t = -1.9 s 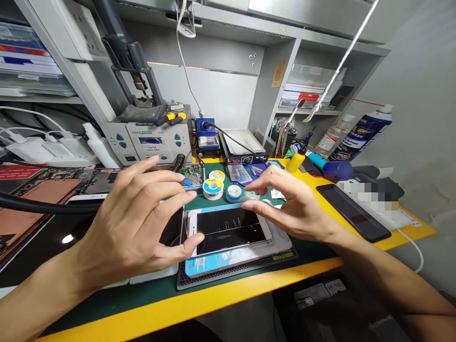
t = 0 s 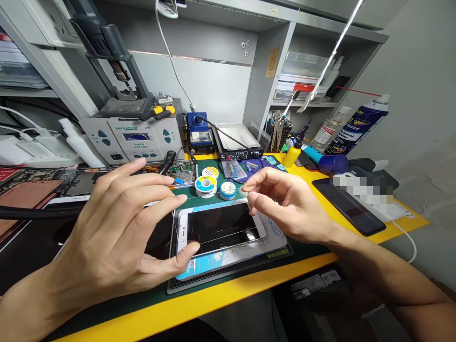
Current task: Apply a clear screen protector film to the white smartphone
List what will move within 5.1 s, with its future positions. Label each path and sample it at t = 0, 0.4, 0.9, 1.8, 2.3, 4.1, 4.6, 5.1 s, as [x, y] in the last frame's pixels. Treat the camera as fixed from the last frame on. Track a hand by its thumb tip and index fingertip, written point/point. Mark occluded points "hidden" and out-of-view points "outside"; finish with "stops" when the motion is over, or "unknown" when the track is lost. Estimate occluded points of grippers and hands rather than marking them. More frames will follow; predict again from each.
clear screen protector film: [212, 219] [213, 215] [218, 189] [206, 188] [227, 181] [139, 159] [140, 165] [142, 165]
left hand: [183, 239]/[188, 201] [188, 233]/[191, 198] [166, 203]/[153, 153] [125, 178]/[133, 179] [182, 172]/[181, 175] [103, 152]/[117, 155] [106, 152]/[119, 156] [110, 155]/[123, 156]
right hand: [247, 196]/[247, 193] [246, 195]/[243, 187] [257, 172]/[256, 177] [261, 172]/[258, 181] [279, 173]/[263, 180] [243, 130]/[245, 134] [260, 123]/[265, 123] unknown

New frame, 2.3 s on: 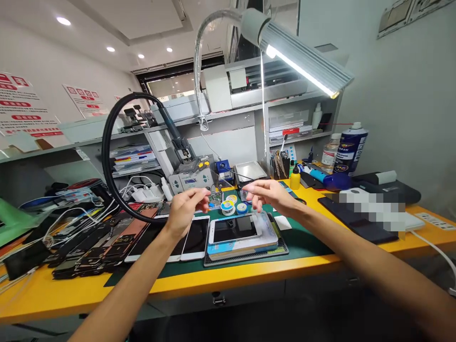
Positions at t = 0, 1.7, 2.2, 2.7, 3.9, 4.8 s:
clear screen protector film: [227, 196] [192, 191] [192, 194] [193, 194] [192, 194] [201, 187]
left hand: [207, 192]/[208, 195] [179, 190]/[184, 190] [181, 189]/[185, 191] [182, 191]/[186, 191] [182, 191]/[186, 191] [187, 188]/[197, 188]
right hand: [248, 189]/[248, 195] [249, 168]/[253, 169] [259, 161]/[264, 160] unknown

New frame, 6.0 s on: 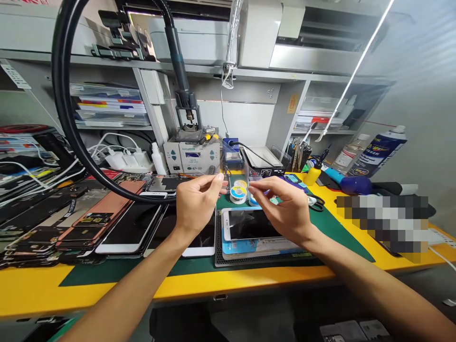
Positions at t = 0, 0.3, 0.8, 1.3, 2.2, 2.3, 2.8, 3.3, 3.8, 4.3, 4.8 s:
clear screen protector film: [237, 177] [236, 175] [235, 174] [240, 173] [242, 184] [241, 185] [236, 175] [243, 178] [247, 176] [254, 169] [267, 167]
clear backing liner sheet: hidden hidden hidden hidden hidden hidden [215, 156] [217, 161] [215, 164] [216, 159] [190, 162]
left hand: [224, 175]/[227, 180] [226, 177]/[229, 180] [216, 169]/[220, 176] [229, 173]/[225, 179] [242, 193]/[246, 193] [244, 194]/[249, 195] [244, 197]/[247, 199] [236, 181]/[240, 183] [237, 183]/[233, 182] [220, 172]/[222, 178] [167, 154]/[172, 163]
right hand: [254, 189]/[248, 188] [251, 194]/[248, 193] [253, 190]/[258, 173] [260, 179]/[254, 176] [257, 182]/[258, 193] [255, 185]/[256, 197] [248, 200]/[250, 210] [274, 164]/[258, 179] [258, 181]/[259, 182] [268, 174]/[265, 175] [283, 163]/[284, 160]

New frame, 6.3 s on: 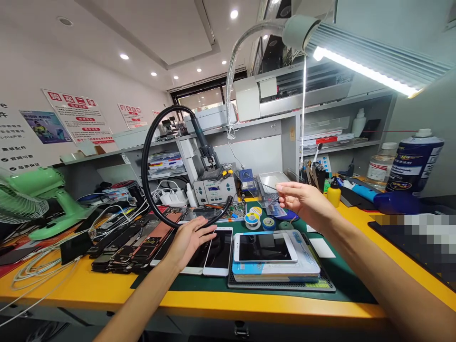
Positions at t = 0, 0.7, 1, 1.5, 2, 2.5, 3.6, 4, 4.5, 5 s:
clear screen protector film: [266, 195] [261, 208] [262, 210] [256, 217] [255, 216] [258, 224] [259, 237] [260, 241] stops
left hand: [204, 219]/[205, 216] [211, 200]/[214, 199] [231, 200]/[233, 201] [234, 212]/[233, 210] [236, 211]/[234, 216] [235, 216]/[233, 221] [237, 222]/[237, 224] [240, 226]/[238, 230] [240, 230]/[237, 233] [240, 234]/[237, 236]
right hand: [275, 188]/[277, 186] [278, 198]/[277, 201] [282, 201]/[285, 205] [276, 210]/[281, 213] [276, 206]/[278, 208] [276, 210]/[279, 212] [281, 220]/[284, 221] [279, 223]/[283, 224] [279, 226]/[284, 228] [276, 226]/[284, 229]

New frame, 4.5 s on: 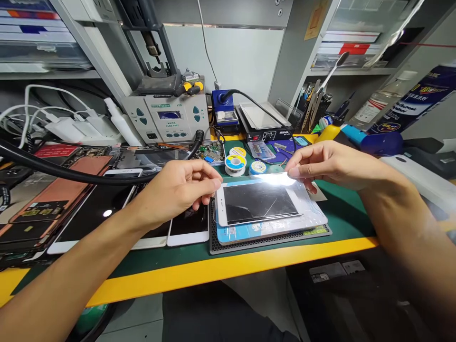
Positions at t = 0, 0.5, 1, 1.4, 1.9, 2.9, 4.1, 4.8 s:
left hand: [226, 184]/[220, 187] [226, 189]/[220, 192] [226, 191]/[219, 192] [224, 191]/[217, 190] [226, 193]/[215, 187] [225, 193]/[213, 189] [225, 197]/[220, 193] [224, 198]/[220, 190]
right hand: [291, 175]/[292, 177] [291, 177]/[294, 179] [290, 177]/[292, 181] [289, 178]/[292, 179] [290, 180]/[292, 179] [290, 181]/[289, 181] [284, 184]/[285, 179] [284, 183]/[284, 178]

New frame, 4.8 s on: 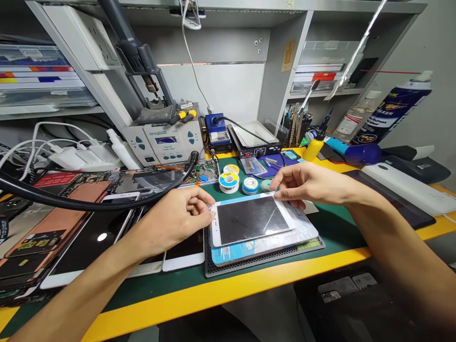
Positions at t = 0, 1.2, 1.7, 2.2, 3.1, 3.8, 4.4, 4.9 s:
left hand: [218, 217]/[214, 210] [220, 213]/[212, 210] [221, 213]/[213, 212] [219, 206]/[212, 211] [222, 206]/[213, 205] [229, 236]/[226, 202] [226, 242]/[231, 202] [221, 241]/[227, 199]
right hand: [274, 199]/[274, 193] [274, 198]/[277, 195] [278, 196]/[278, 196] [273, 185]/[278, 188] [273, 187]/[278, 190] [273, 191]/[274, 191] [266, 199]/[269, 189] [263, 200]/[264, 184]

